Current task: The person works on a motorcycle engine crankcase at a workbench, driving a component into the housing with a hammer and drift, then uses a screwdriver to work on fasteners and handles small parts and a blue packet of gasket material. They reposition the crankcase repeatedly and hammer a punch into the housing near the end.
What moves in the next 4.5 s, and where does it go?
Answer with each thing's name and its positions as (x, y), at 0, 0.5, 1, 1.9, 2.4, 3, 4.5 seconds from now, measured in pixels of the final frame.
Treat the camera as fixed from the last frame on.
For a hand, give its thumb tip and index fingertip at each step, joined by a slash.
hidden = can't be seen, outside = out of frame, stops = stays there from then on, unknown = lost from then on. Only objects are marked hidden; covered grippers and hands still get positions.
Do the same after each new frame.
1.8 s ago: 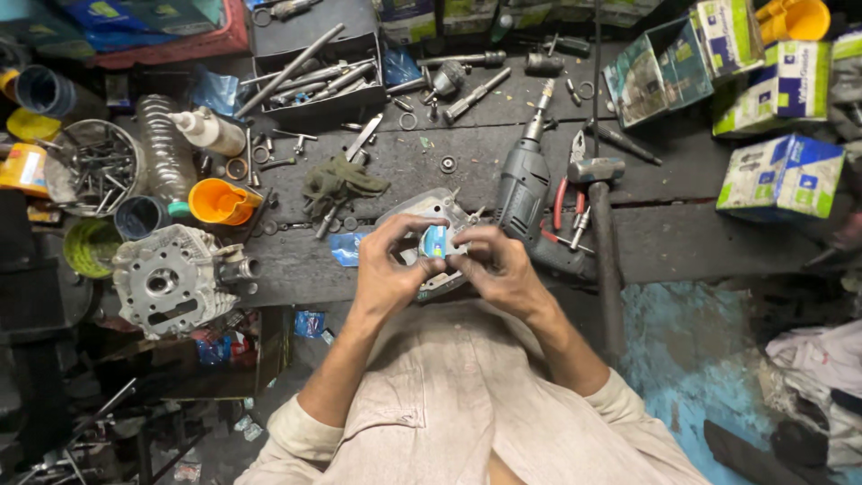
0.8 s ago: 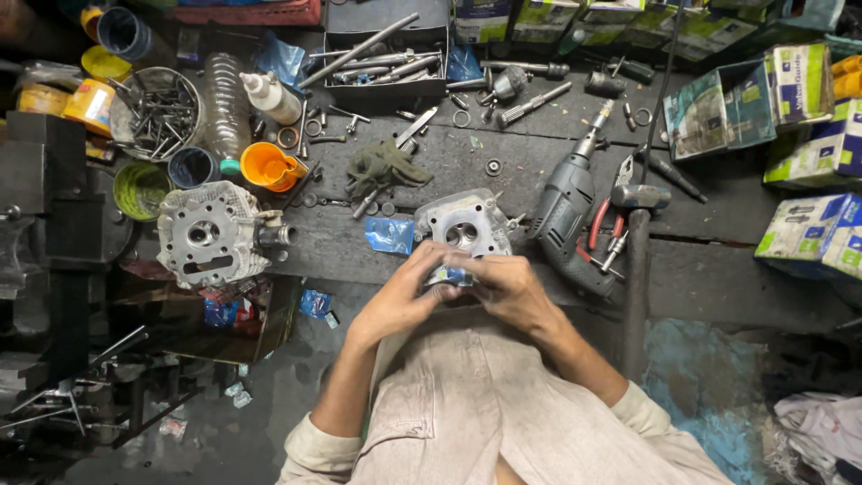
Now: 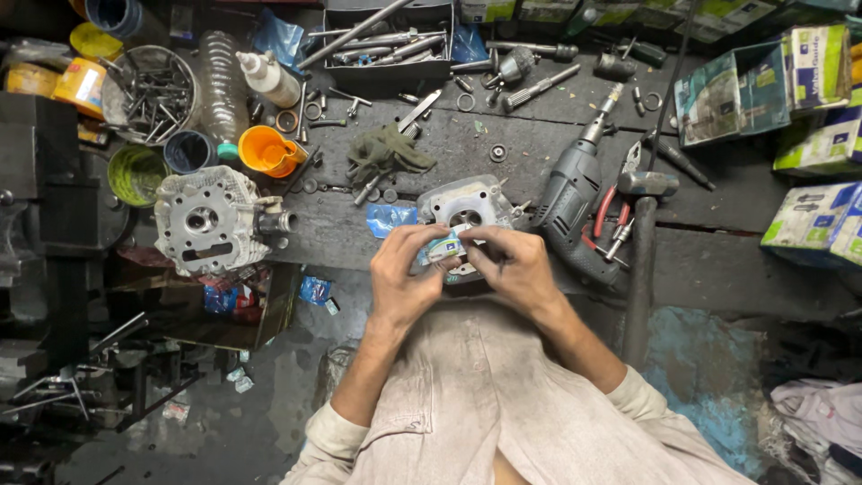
small blue and white carton: (443, 248) (416, 255) hidden hidden hidden hidden hidden
blue plastic parts packet: hidden (445, 248) (461, 259) (462, 232) (344, 231) (340, 302) (352, 271)
thin-stemmed engine valve: hidden hidden (529, 267) hidden hidden (474, 143) (468, 146)
left hand: (456, 259)/(443, 230) (429, 269)/(426, 238) (435, 291)/(438, 241) (449, 240)/(440, 231) (323, 225)/(322, 222) (315, 279)/(318, 283) (340, 270)/(348, 269)
right hand: (466, 252)/(465, 234) (464, 261)/(464, 250) (482, 267)/(477, 261) (456, 248)/(455, 233) (480, 192)/(471, 196) (457, 151)/(468, 145) (432, 138)/(423, 113)

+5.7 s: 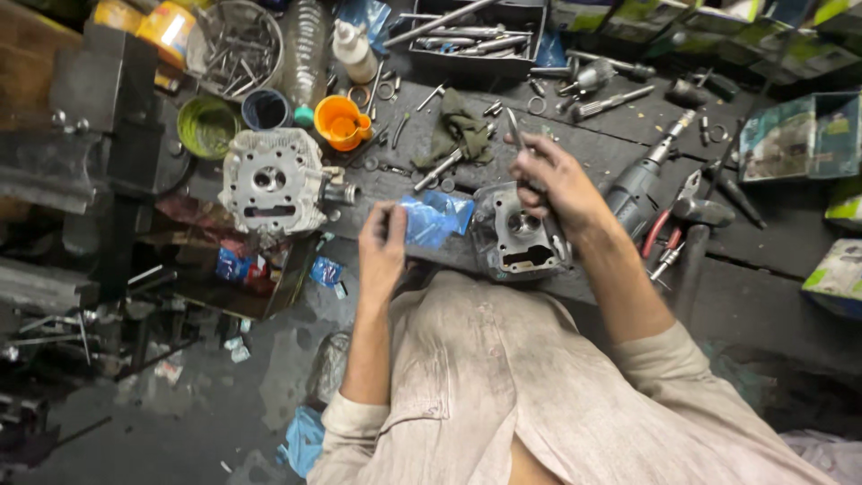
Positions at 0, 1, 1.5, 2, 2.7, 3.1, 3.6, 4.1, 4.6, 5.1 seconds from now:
blue plastic parts packet: (424, 222) (387, 210) (389, 213) (392, 216) (430, 236) (467, 268) (475, 274) (462, 248) (472, 229) (535, 256)
steel blade with dark loop handle: (537, 189) hidden hidden (450, 146) stops
left hand: (403, 211)/(406, 214) (398, 236)/(379, 209) (402, 234)/(377, 208) (400, 239)/(389, 225) (426, 234)/(422, 224) (466, 253)/(462, 246) (475, 252)/(471, 250) (444, 214)/(446, 219) (461, 235)/(452, 203) (526, 250)/(518, 238)
right hand: (521, 157)/(507, 141) (428, 237)/(402, 207) (457, 217)/(429, 189) (431, 210)/(390, 197) (443, 229)/(440, 224) (479, 261)/(468, 244) (493, 272)/(500, 259) (489, 287)/(502, 276) (517, 242)/(515, 245) (543, 212)/(503, 211)

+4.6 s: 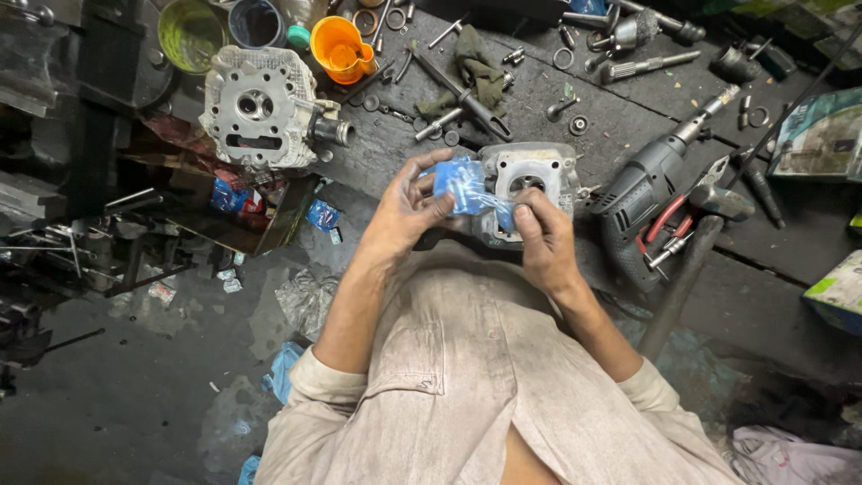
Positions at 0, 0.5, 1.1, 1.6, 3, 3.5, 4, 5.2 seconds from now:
blue plastic parts packet: (467, 189) (530, 227) (393, 252) hidden hidden hidden hidden hidden
steel valve guide sleeve: hidden hidden (560, 200) (562, 190) (505, 194) (486, 186) (522, 189) (453, 126)
thin-stemmed engine valve: (562, 106) (562, 106) (562, 106) (562, 106) (562, 106) (562, 106) (562, 106) (609, 92)
left hand: (453, 194)/(449, 157) (521, 219)/(513, 205) (409, 249)/(400, 222) (543, 232)/(551, 206) (507, 225)/(505, 196) (467, 195)/(475, 169) outside (452, 123)/(464, 106)
right hand: (514, 210)/(511, 213) (547, 180)/(503, 173) (579, 170)/(542, 154) (581, 171)/(542, 156) (519, 199)/(513, 174) (483, 197)/(483, 165) (515, 196)/(536, 166) (614, 102)/(603, 88)

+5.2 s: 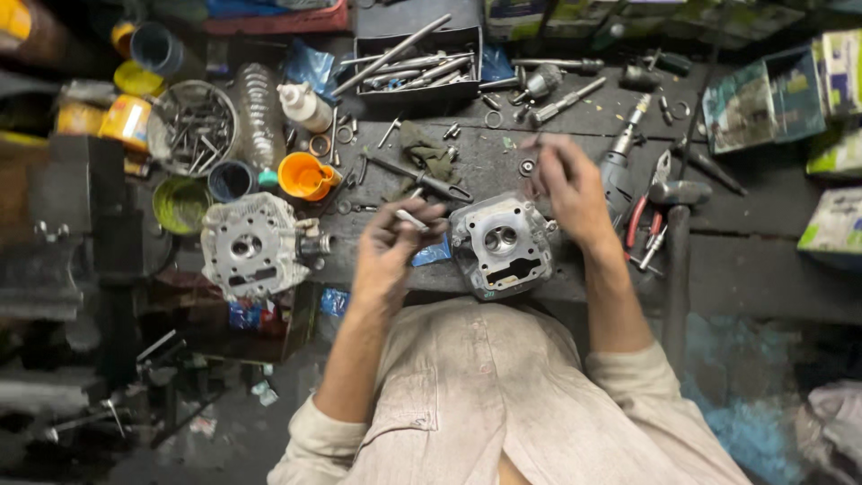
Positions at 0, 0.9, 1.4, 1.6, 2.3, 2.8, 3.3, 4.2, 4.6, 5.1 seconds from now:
steel valve guide sleeve: (412, 220) (475, 229) (446, 215) (466, 228) (470, 253) (461, 250) (456, 253) (454, 242) (424, 210) (488, 212)
thin-stemmed engine valve: (536, 143) (522, 246) (484, 237) (497, 258) hidden hidden (481, 270) (487, 261) (489, 257) (517, 244)
left hand: (410, 220)/(416, 200) (475, 237)/(479, 222) (454, 224)/(458, 214) (469, 236)/(477, 233) (474, 255)/(473, 254) (457, 245)/(463, 248) (457, 259)/(449, 239) (467, 247)/(458, 246) (486, 249)/(472, 250) (523, 230)/(504, 225)
right hand: (539, 157)/(526, 148) (515, 251)/(519, 237) (515, 271)/(501, 259) (516, 289)/(507, 283) (494, 284)/(497, 291) (492, 285)/(488, 289) (484, 293)/(483, 290) (499, 275)/(502, 286) (518, 291)/(521, 294) (543, 282)/(541, 282)

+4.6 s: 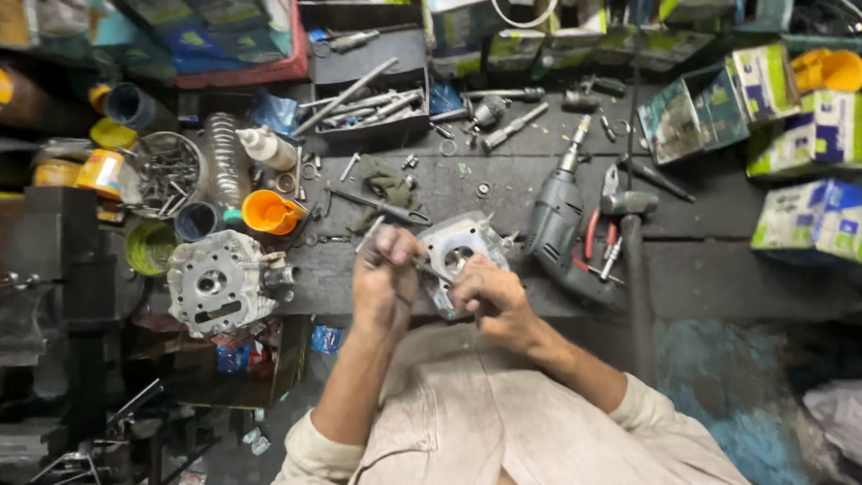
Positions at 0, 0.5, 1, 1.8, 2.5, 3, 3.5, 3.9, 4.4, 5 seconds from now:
steel valve guide sleeve: (370, 233) (431, 231) (419, 222) (409, 253) (412, 248) (415, 243) (430, 247) (407, 235) (382, 222) (393, 223)
thin-stemmed engine valve: (436, 273) (465, 261) (461, 256) (450, 270) (461, 224) (479, 258) (478, 254) (476, 264) (434, 254) (438, 249)
left hand: (434, 267)/(420, 268) (463, 245)/(449, 243) (453, 242)/(448, 242) (429, 266)/(407, 257) (355, 231)/(356, 235) (429, 249)/(430, 229) (433, 257)/(441, 239) (464, 275)/(465, 253) (405, 227)/(399, 221) (386, 226)/(394, 215)
right hand: (461, 304)/(465, 306) (490, 294)/(483, 294) (491, 292)/(484, 296) (479, 299)/(464, 299) (496, 274)/(483, 275) (533, 266)/(515, 281) (528, 250)/(518, 274) (495, 260)/(487, 281) (478, 274)/(463, 281) (473, 263)/(469, 276)

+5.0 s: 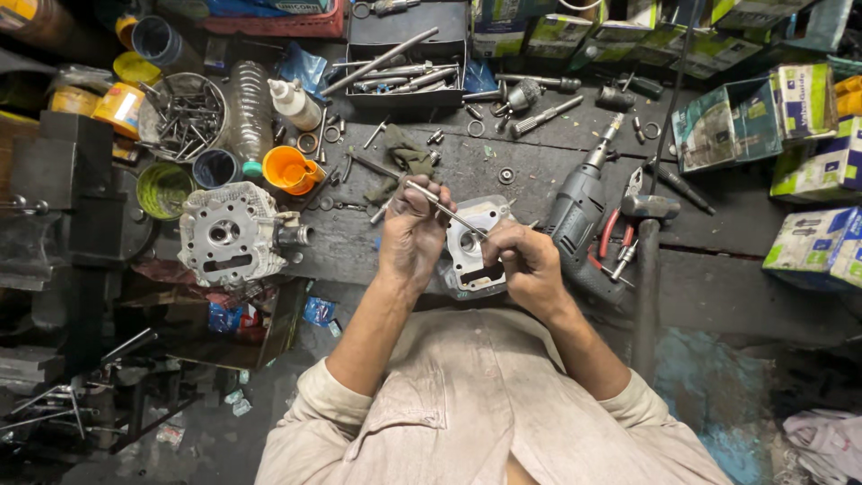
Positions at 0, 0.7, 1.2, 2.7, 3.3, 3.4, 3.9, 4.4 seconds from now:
steel valve guide sleeve: (422, 191) (428, 189) (431, 191) (431, 335) hidden hidden hidden hidden
thin-stemmed engine valve: (465, 222) (473, 217) (467, 219) (499, 163) hidden hidden hidden hidden
left hand: (415, 193)/(424, 183) (429, 192)/(429, 183) (449, 206)/(446, 197) (411, 348)/(437, 284) (376, 354)/(373, 355) (377, 369)/(377, 371) (370, 335)/(375, 328) (382, 350)/(391, 342)
right hand: (499, 241)/(493, 253) (510, 238)/(501, 248) (500, 254)/(485, 248) (504, 211)/(496, 191) (476, 228)/(470, 233) (453, 241)/(449, 248) (368, 337)/(368, 329) (388, 355)/(378, 348)

